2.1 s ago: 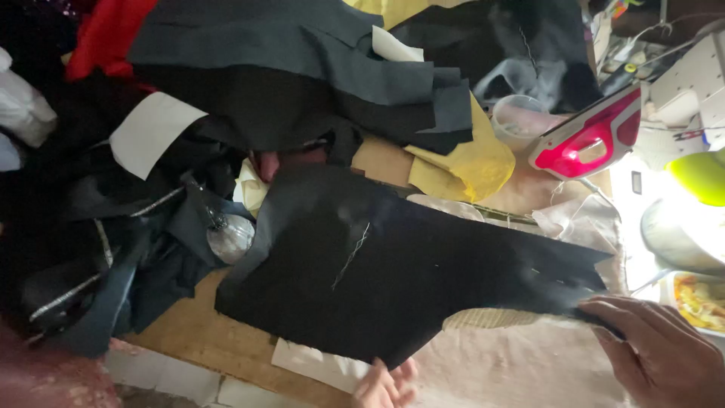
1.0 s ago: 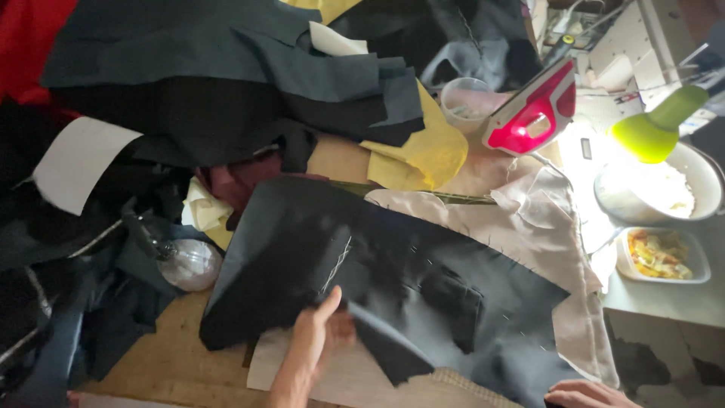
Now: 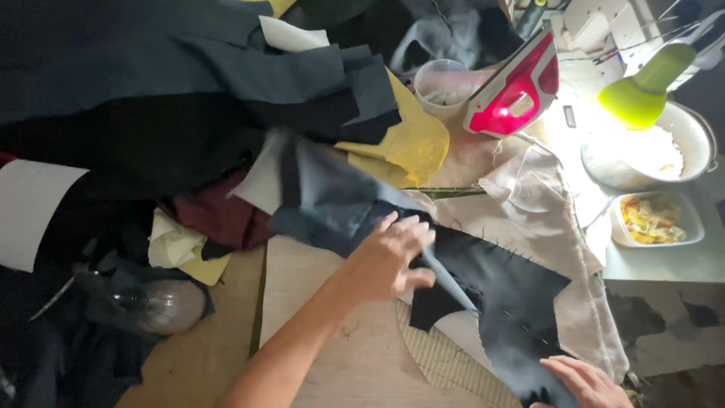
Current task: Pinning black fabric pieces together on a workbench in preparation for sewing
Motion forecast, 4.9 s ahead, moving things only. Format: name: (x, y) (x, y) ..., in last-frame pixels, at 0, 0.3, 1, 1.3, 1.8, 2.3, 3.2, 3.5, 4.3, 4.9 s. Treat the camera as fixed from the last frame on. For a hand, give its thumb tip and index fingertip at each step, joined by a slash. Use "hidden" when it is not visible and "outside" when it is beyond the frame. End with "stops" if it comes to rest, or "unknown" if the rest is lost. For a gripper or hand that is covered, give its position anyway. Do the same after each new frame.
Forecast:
left hand: (432, 283)/(431, 236) (375, 275)/(378, 281) (410, 301)/(415, 308) (416, 295)/(410, 314) (419, 287)/(393, 313) (402, 286)/(400, 314) (420, 298)/(416, 301) (411, 300)/(413, 307) (405, 300)/(405, 294) (402, 285)/(399, 306)
right hand: (535, 405)/(544, 356) (500, 362)/(511, 323) (462, 268)/(479, 282) (460, 271)/(475, 282) (464, 269)/(480, 280) (451, 287)/(462, 260) (421, 295)/(427, 294) (423, 293)/(432, 290) (415, 293)/(417, 284) (436, 294)/(439, 264)

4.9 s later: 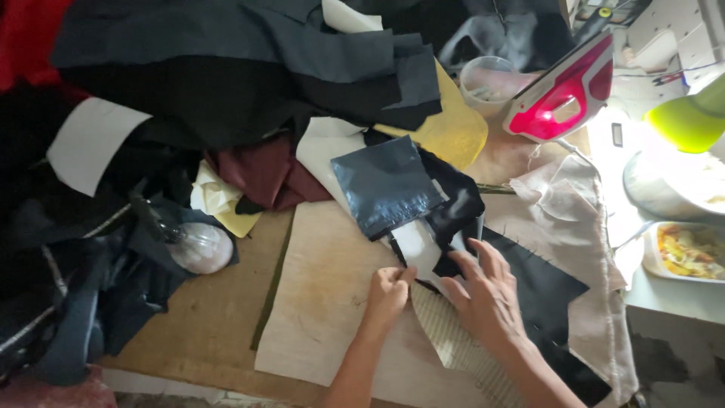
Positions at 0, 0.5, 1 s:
black fabric panel with white stitching: (451, 244) (458, 241) (460, 264)
left hand: (414, 269)/(409, 287) (417, 266)/(396, 285) (375, 258)/(383, 269)
right hand: (447, 280)/(454, 253) (491, 278)/(491, 266) (411, 347)/(446, 326)

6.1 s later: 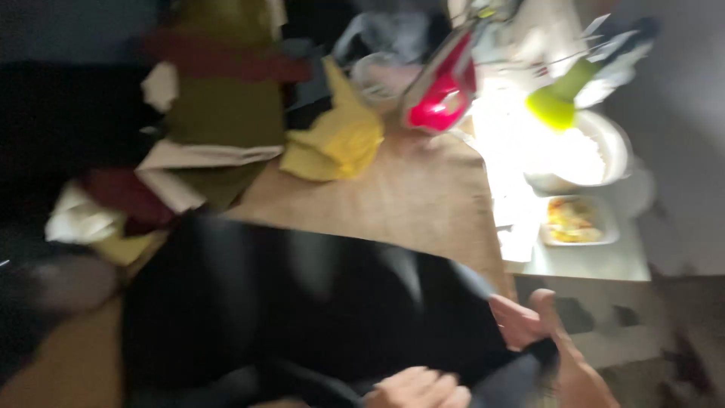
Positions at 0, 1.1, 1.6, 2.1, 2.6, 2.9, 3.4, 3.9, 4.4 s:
black fabric panel with white stitching: (328, 317) (297, 303) (295, 304) (295, 302) (294, 309) (295, 303) (289, 297) (293, 292) (294, 291)
left hand: (458, 398)/(458, 396) (94, 244)/(69, 227) (380, 342)/(389, 294) (365, 380)/(368, 361) outside (397, 333)/(402, 320) (395, 375)/(413, 326) (398, 380)/(425, 334) (398, 379)/(426, 333)
right hand: (525, 398)/(485, 378) (452, 331)/(470, 343) (378, 371)/(391, 320) (400, 316)/(398, 278) (414, 327)/(413, 292) outside (466, 407)/(455, 390) (468, 407)/(453, 393) (474, 395)/outside

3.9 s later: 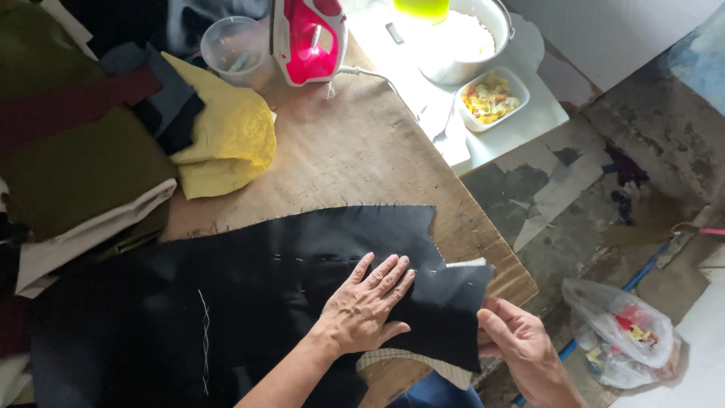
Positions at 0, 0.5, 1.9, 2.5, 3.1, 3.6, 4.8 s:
left hand: (410, 328)/(413, 274) (410, 327)/(413, 273) (392, 321)/(391, 271) (399, 312)/(396, 266) (408, 327)/(401, 262) (365, 289)/(393, 260) (401, 316)/(407, 262)
right hand: (480, 314)/(462, 308) (481, 300)/(470, 323) (507, 312)/(494, 313) (480, 317)/(466, 322) (497, 320)/(505, 291) (344, 342)/(375, 284) outside/(385, 340)

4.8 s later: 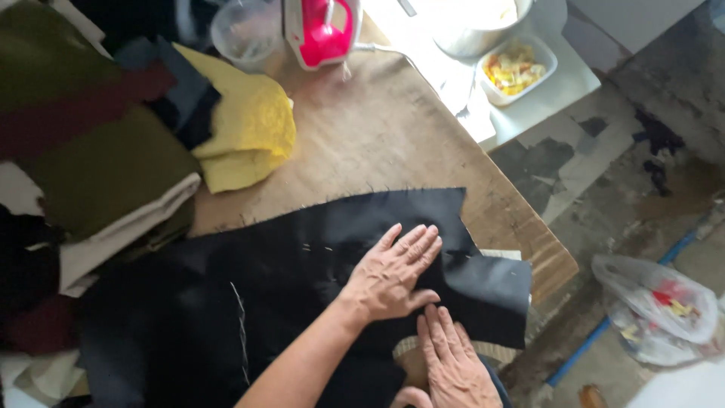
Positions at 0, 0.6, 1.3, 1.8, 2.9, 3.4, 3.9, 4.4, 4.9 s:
black fabric panel with white stitching: (304, 297) (305, 305) (310, 307) (309, 300) (322, 300) (343, 308) (328, 308) (320, 299) (325, 292)
left hand: (437, 297)/(440, 241) (413, 347)/(419, 302) (375, 263)/(365, 220) (380, 308)/(381, 281) outside outside (417, 283)/(406, 238) (420, 285)/(430, 243) (444, 321)/(456, 275)
right hand: (398, 398)/(422, 321) (407, 336)/(403, 305) (370, 376)/(359, 308) (496, 308)/(491, 312) (525, 279)/(500, 271) (557, 288)/(567, 264) (404, 392)/(412, 324) (384, 342)/(424, 284) (433, 362)/(445, 323)

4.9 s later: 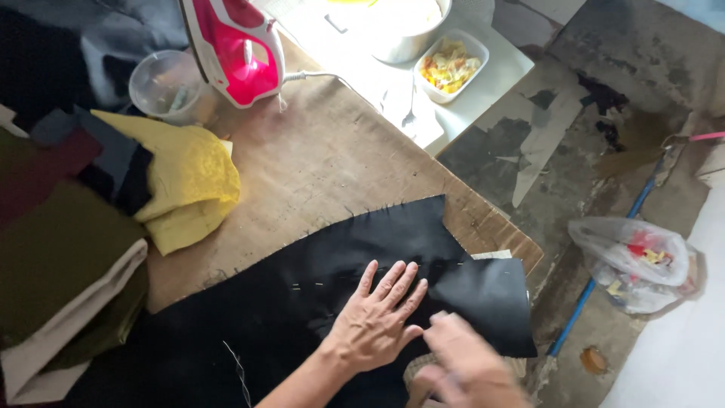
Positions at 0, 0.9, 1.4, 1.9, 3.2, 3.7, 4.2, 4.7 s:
black fabric panel with white stitching: (300, 329) (307, 341) (306, 339) (307, 337) (308, 345) (305, 346) (275, 365) (213, 347)
left hand: (423, 332)/(427, 283) (434, 340)/(401, 289) (412, 336)/(371, 294) (386, 342)/(373, 300) (374, 359)/(341, 306) (357, 357)/(319, 315) outside/(336, 318) (298, 363)/(287, 344)
right hand: (423, 374)/(427, 332) (514, 278)/(517, 266) (514, 277)/(523, 264) (376, 338)/(392, 279) (381, 329)/(377, 287) (494, 303)/(522, 274) (381, 326)/(376, 306) (273, 286)/(271, 289)

